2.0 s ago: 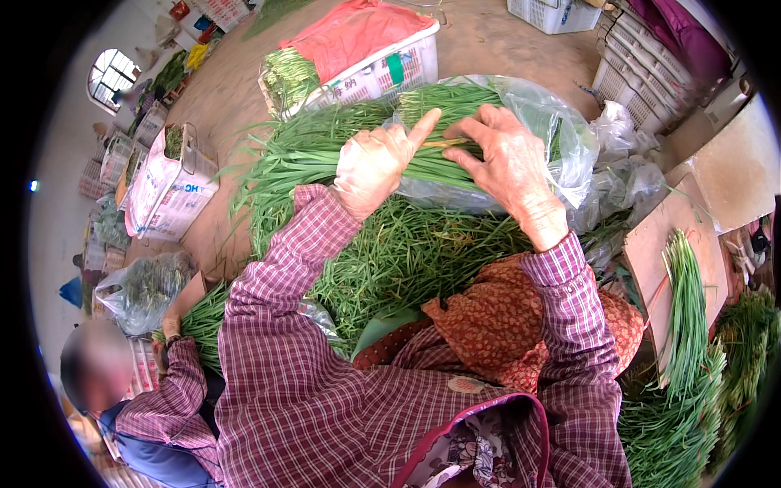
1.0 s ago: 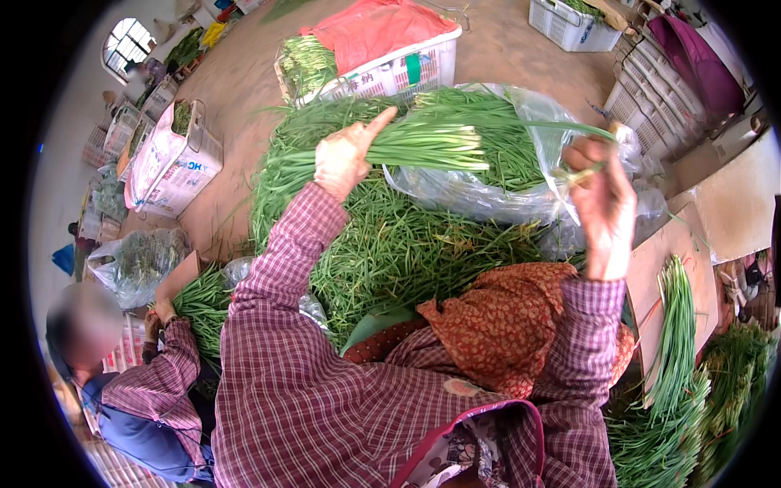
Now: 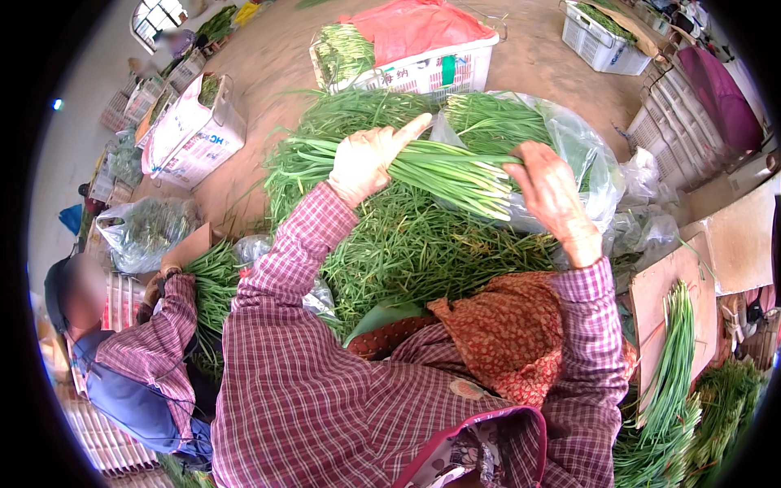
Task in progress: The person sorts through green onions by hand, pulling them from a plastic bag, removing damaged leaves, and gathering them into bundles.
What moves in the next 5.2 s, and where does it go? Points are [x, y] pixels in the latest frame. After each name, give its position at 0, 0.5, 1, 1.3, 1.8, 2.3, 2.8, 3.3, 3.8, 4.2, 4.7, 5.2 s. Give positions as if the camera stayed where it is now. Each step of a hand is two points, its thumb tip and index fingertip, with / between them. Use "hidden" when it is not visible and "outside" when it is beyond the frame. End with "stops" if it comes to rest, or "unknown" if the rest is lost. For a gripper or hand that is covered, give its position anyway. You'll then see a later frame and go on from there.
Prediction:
bunch of green onions: [397, 165] [381, 163] [511, 250] [497, 259] [499, 259] [500, 261] [506, 258] [508, 259] [559, 215] [521, 205] [504, 200] [543, 213]
left hand: [391, 157]/[429, 115] [403, 166]/[420, 127] [507, 297]/[540, 258] [491, 205]/[511, 162] [507, 198]/[508, 172] [496, 179]/[504, 169] [491, 164]/[504, 160] [507, 199]/[517, 187] [335, 66]/[341, 62] [487, 82]/[503, 77] [501, 102]/[518, 94] [481, 110]/[494, 107]
right hand: [508, 169]/[519, 161] [540, 209]/[553, 175] [530, 161]/[514, 133] [502, 183]/[495, 167] [530, 173]/[518, 166] [532, 178]/[520, 174] [566, 168]/[555, 163] [558, 174]/[549, 171] [735, 182]/[729, 170] [558, 107]/[556, 108] [500, 127]/[502, 113] [545, 140]/[536, 139]

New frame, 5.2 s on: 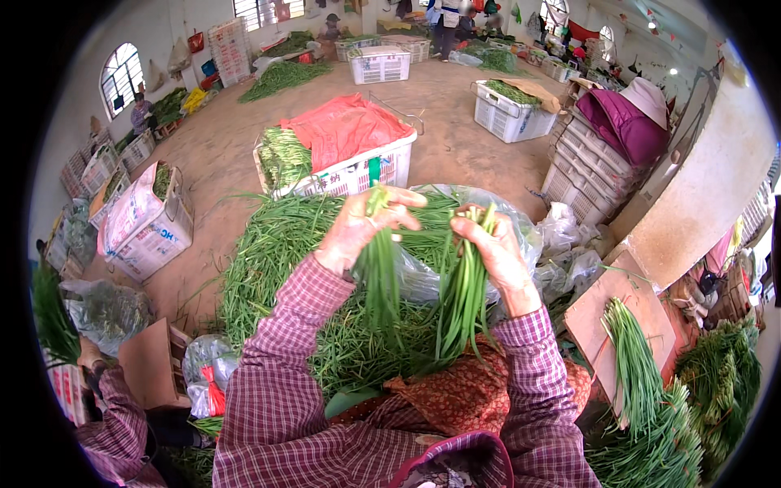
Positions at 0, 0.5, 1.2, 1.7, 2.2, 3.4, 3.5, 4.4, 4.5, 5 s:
bunch of green onions: [461, 278] [484, 280] [437, 308] [433, 296] [385, 222] [414, 237] [413, 238] [638, 257] [642, 256] [625, 342]
left hand: [403, 209]/[413, 205] [349, 161]/[357, 148] [416, 238]/[457, 233] [439, 234]/[450, 220] [301, 103]/[312, 84] [301, 118]/[311, 92] [316, 114]/[325, 91] [555, 136]/[569, 123] [559, 149]/[572, 136] [580, 265]/[583, 254]
right hand: [453, 223]/[447, 223] [475, 201]/[480, 190] [425, 238]/[436, 196] [480, 191]/[478, 164] [467, 280]/[469, 272] [439, 245]/[437, 247] [454, 245]/[455, 246] [609, 245]/[627, 222] [646, 269]/[655, 242] [616, 344]/[637, 317]

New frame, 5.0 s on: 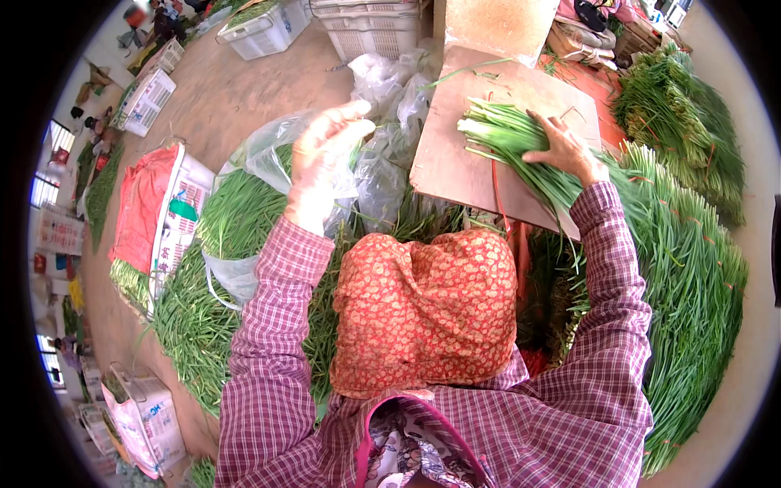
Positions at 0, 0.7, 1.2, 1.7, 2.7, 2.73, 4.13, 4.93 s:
bunch of green onions: [535, 149] [535, 161] [502, 135] [522, 135] [538, 141] stops
left hand: [364, 130]/[364, 111] [490, 107]/[464, 103] [517, 95]/[502, 80] [495, 150]/[506, 96] [258, 284]/[256, 282] [258, 285]/[256, 283] [210, 228]/[188, 214] [234, 247]/[216, 227]
right hand: [525, 158]/[529, 109] [518, 169]/[513, 124] [496, 145]/[498, 97] [524, 161]/[528, 108] [234, 228]/[224, 227] [234, 227]/[225, 225] [262, 245]/[238, 236] [237, 232]/[202, 217]

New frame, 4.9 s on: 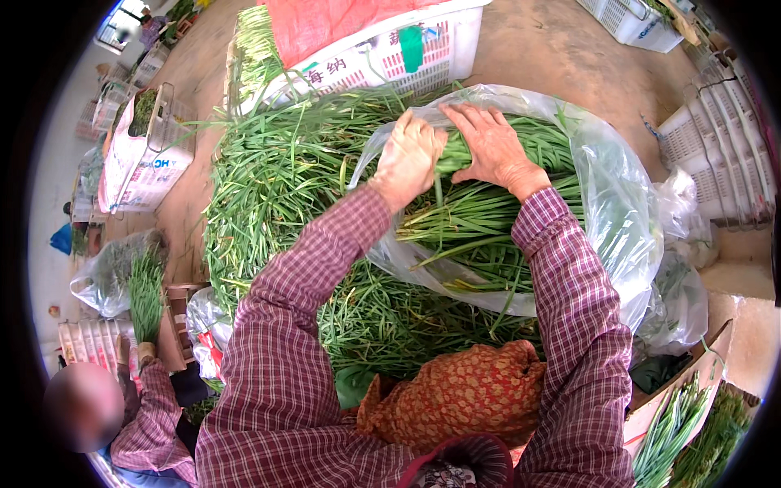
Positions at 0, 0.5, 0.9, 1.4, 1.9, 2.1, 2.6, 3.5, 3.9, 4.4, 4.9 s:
bunch of green onions: [488, 149] [497, 130] [512, 125] [719, 156] [532, 458] [506, 474] [525, 473] [495, 465] [472, 431] [430, 365] [469, 345]
left hand: [432, 172]/[442, 131] [433, 158]/[383, 79] [530, 161]/[516, 80] unknown
right hand: [458, 171]/[447, 105] [484, 153]/[494, 97] [501, 135]/[520, 87] unknown

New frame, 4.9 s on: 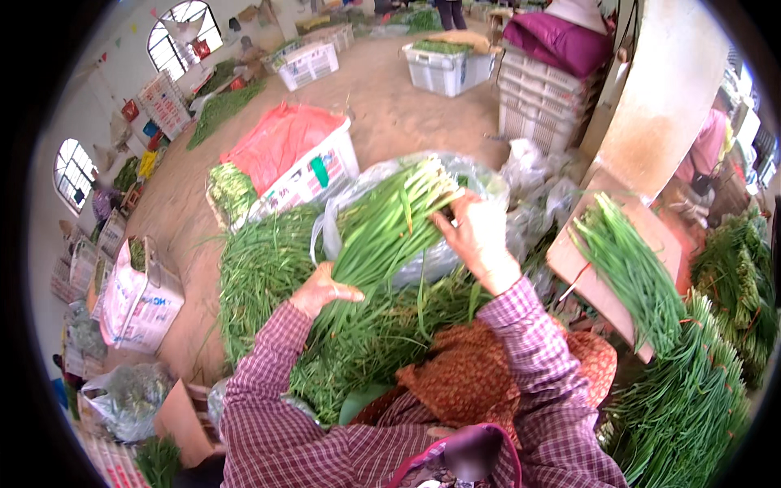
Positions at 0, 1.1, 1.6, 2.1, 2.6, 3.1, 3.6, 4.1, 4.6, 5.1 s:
bunch of green onions: [381, 238] [357, 241] [369, 241] [360, 244] [365, 242] [365, 240] [367, 241] [360, 251] [357, 241] [355, 231]
left hand: [357, 296]/[360, 265] [328, 260]/[338, 223] [329, 256]/[348, 218] [300, 266]/[335, 222] [304, 260]/[341, 224] [306, 261]/[342, 219] [308, 260]/[345, 219] [299, 261]/[338, 228] [300, 258]/[332, 222] [331, 279]/[333, 254]
right hand: [439, 213]/[452, 204] [527, 190]/[534, 191] [442, 215]/[467, 216] [533, 217]/[542, 217] [465, 191]/[473, 187] [437, 229]/[461, 209] [450, 218]/[456, 215] [524, 211]/[530, 210] [446, 234]/[462, 233] [497, 232]/[504, 222]

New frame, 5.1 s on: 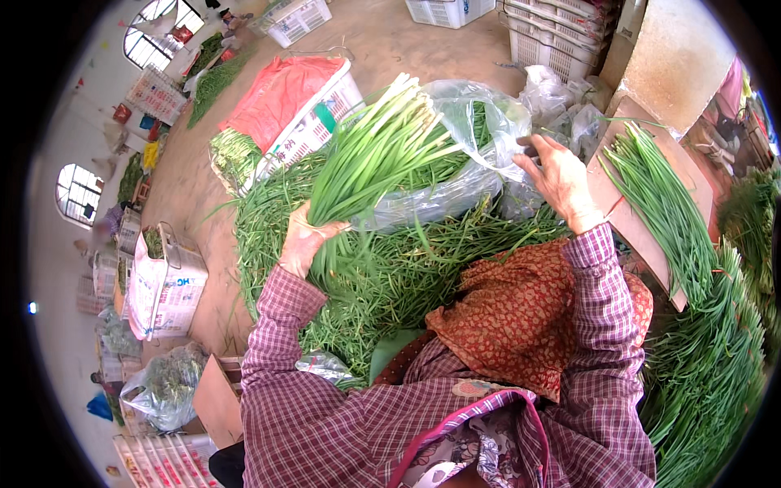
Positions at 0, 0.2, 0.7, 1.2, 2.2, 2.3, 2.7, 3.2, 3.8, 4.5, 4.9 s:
bunch of green onions: [360, 171] [368, 180] [383, 195] [396, 204] [389, 195] [395, 192] [422, 210] [414, 215] [400, 204] [382, 204] [386, 202]
left hand: [340, 226]/[339, 199] [349, 239]/[352, 213] [365, 259]/[377, 224] [378, 271]/[395, 241] [375, 267]/[388, 239] [381, 267]/[394, 240] [397, 276]/[412, 246] [392, 278]/[408, 252] [379, 267]/[395, 241] [374, 256]/[386, 256] [376, 259]/[391, 255]
right hand: [520, 157]/[528, 146] [491, 131]/[491, 130] [469, 122]/[489, 122] [452, 120]/[459, 118] [510, 125]/[518, 107] [467, 147]/[495, 108] [490, 126]/[475, 134] [454, 145]/[463, 139] [478, 176]/[486, 151] [493, 161]/[499, 144] [451, 164]/[452, 156]

